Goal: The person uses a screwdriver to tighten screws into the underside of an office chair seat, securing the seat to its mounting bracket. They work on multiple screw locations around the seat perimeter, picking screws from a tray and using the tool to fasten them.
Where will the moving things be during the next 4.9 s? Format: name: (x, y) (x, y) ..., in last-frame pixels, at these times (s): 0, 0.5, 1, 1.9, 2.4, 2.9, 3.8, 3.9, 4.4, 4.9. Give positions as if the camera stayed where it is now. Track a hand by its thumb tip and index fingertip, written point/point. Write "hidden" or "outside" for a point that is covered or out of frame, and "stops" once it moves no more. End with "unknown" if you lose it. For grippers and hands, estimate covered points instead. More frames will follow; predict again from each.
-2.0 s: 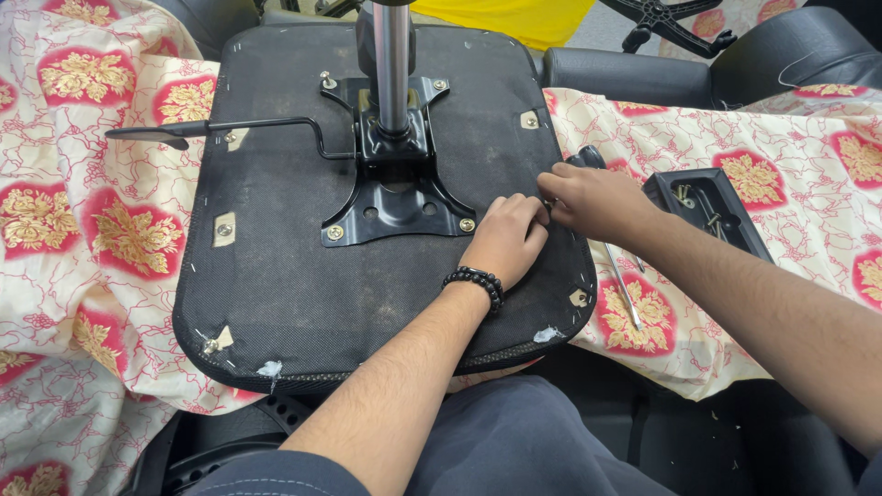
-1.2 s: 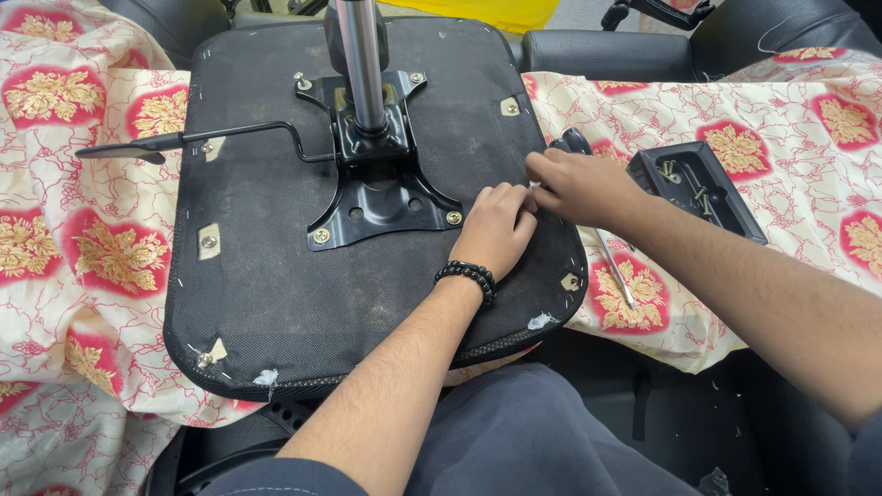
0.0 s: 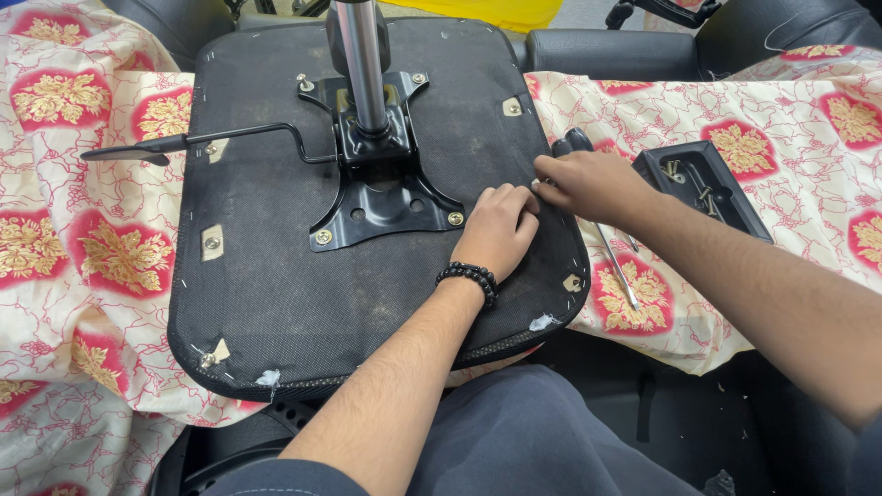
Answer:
shorter Phillips screwdriver with black handle: (580, 142) (580, 142) (580, 142) (580, 142) (605, 195) (607, 111) (608, 13) (603, 14) (579, 7) (578, 8)
left hand: (531, 214)/(531, 211) (532, 213)/(532, 212) (531, 214)/(532, 213) (535, 213)/(535, 214) (534, 215)/(534, 215) (521, 160)/(523, 152) (510, 128)/(511, 113) (509, 130)/(511, 113) (507, 127)/(516, 108) (523, 113)/(530, 92)
right hand: (542, 191)/(552, 181) (543, 199)/(550, 186) (587, 143)/(582, 132) (614, 206)/(618, 199) (588, 242)/(599, 234) (592, 143)/(594, 144) (574, 47)/(578, 42) (573, 47)/(578, 40) (553, 29)/(548, 48) (544, 48)/(545, 63)

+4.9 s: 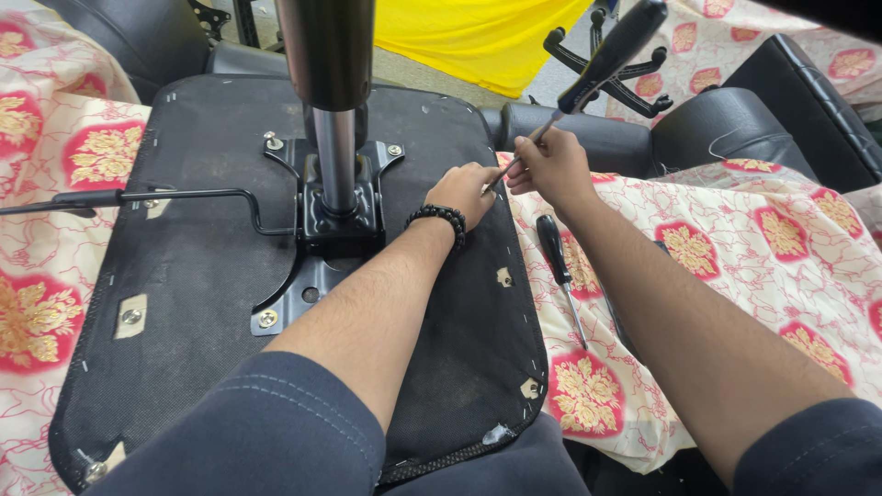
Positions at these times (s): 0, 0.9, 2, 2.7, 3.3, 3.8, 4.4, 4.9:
left hand: (491, 194)/(501, 174) (503, 183)/(491, 182) (475, 202)/(486, 187) (477, 210)/(474, 179) (482, 226)/(482, 188) (487, 229)/(486, 183) (489, 233)/(476, 173) (492, 238)/(478, 176)
right hand: (519, 138)/(518, 151) (546, 100)/(546, 112) (557, 92)/(564, 97) (575, 94)/(564, 95) (574, 91)/(557, 89) (576, 88)/(559, 93) (573, 91)/(568, 99) (566, 92)/(559, 94)

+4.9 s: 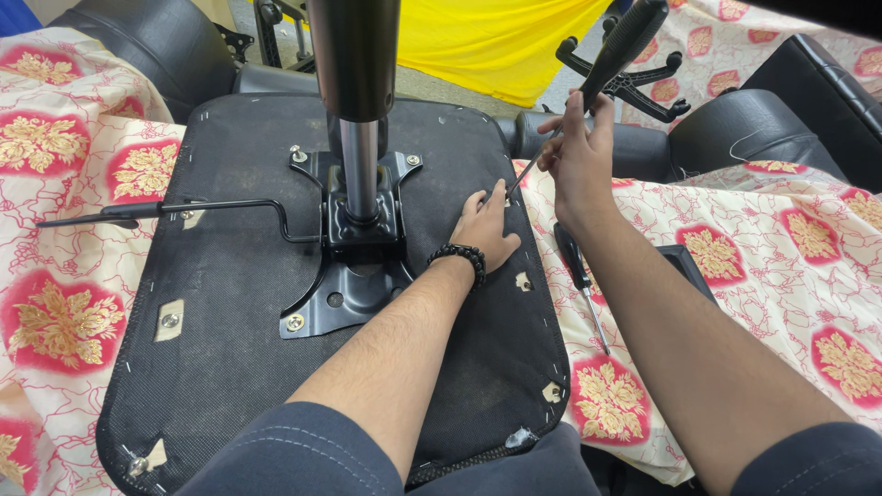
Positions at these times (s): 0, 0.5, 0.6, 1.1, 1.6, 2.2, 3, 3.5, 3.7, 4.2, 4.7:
shorter Phillips screwdriver with black handle: (579, 107) (610, 119) (630, 119) (584, 257) (595, 302) stops
left hand: (511, 241)/(497, 181) (512, 242)/(499, 184) (511, 242)/(499, 185) (492, 268)/(497, 234) (484, 296)/(472, 254) (486, 300)/(474, 256) (484, 299)/(474, 257) stops
right hand: (582, 96)/(575, 98) (623, 97)/(604, 103) (622, 107)/(609, 114) (561, 240)/(581, 247) (507, 180)/(528, 183) (506, 191)/(520, 183) (507, 190)/(519, 182) (503, 200)/(518, 192) (501, 199)/(514, 189) (500, 199)/(518, 193) (498, 206)/(500, 189)

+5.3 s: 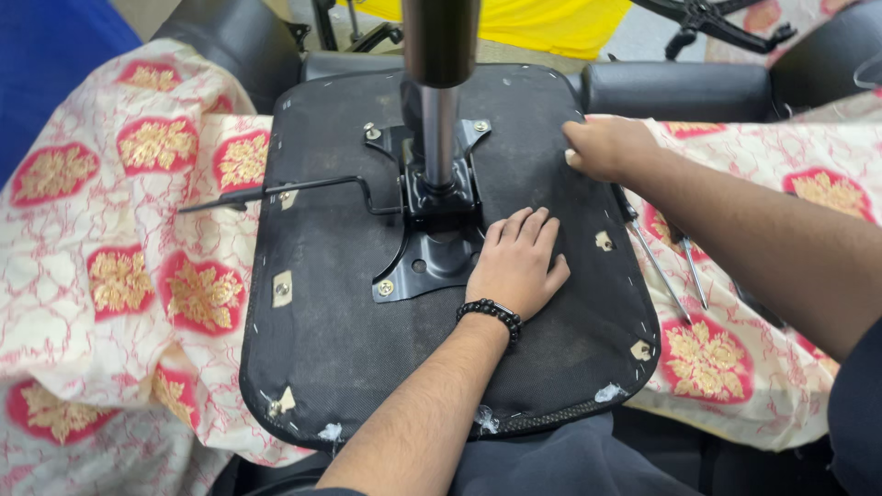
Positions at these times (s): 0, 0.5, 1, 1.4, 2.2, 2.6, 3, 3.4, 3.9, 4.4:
right hand: (569, 159)/(581, 144) (573, 157)/(592, 145) (570, 155)/(580, 143) (571, 153)/(580, 144) (571, 152)/(587, 142) (571, 159)/(579, 147) (582, 154)/(585, 145) (570, 140)/(591, 131) (569, 148)/(585, 138) (567, 147)/(572, 131)

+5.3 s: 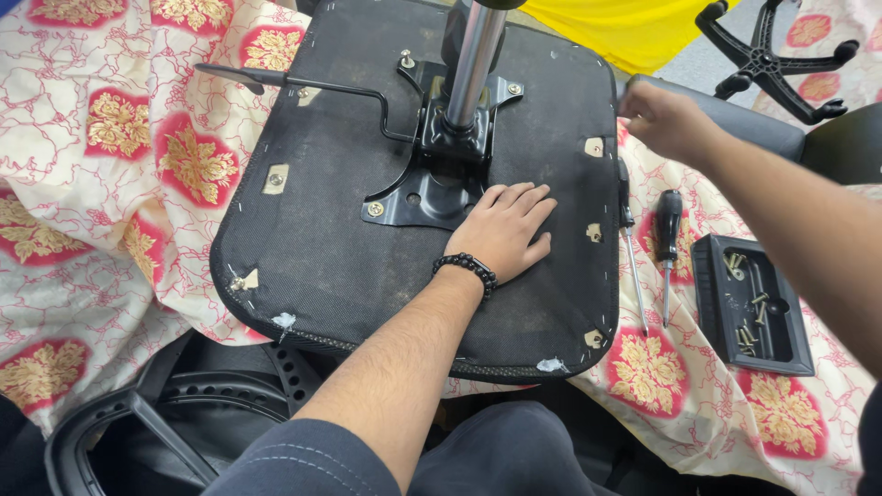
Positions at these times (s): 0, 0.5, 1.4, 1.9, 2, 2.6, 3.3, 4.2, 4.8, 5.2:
long flathead screwdriver with black handle: (627, 230) (627, 230) (627, 232) (622, 253) (621, 254) (323, 211) (247, 188) (168, 236) (137, 264) (97, 259)
left hand: (548, 239)/(550, 199) (541, 245)/(552, 212) (358, 247)/(360, 216) (278, 228)/(275, 200) (232, 226)/(227, 202) (213, 283)/(216, 265) (239, 287)/(230, 267) stops
right hand: (632, 124)/(626, 112) (754, 275)/(753, 268) (623, 257)/(621, 260) (633, 264)/(624, 267) (631, 260)/(620, 265) (314, 224)/(324, 214) (251, 226)/(263, 212) (204, 265)/(230, 249) (164, 257)/(174, 202) (123, 250)/(158, 199)

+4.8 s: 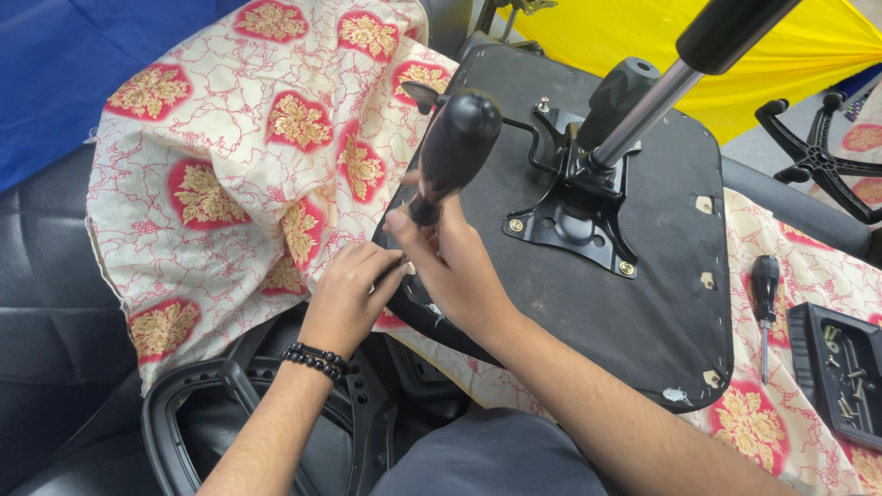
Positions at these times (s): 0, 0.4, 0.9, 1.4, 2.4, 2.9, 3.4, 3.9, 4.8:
long flathead screwdriver with black handle: (422, 215) (423, 200) (440, 183) (436, 182) (395, 185) (403, 184) (407, 187) stops
right hand: (396, 222)/(408, 181) (399, 205)/(420, 173) (429, 191)/(428, 163) (422, 175)/(438, 149) (405, 182)/(380, 158) (398, 188)/(397, 159) (406, 196)/(412, 166) (413, 193)/(415, 168) (432, 175)/(401, 157)

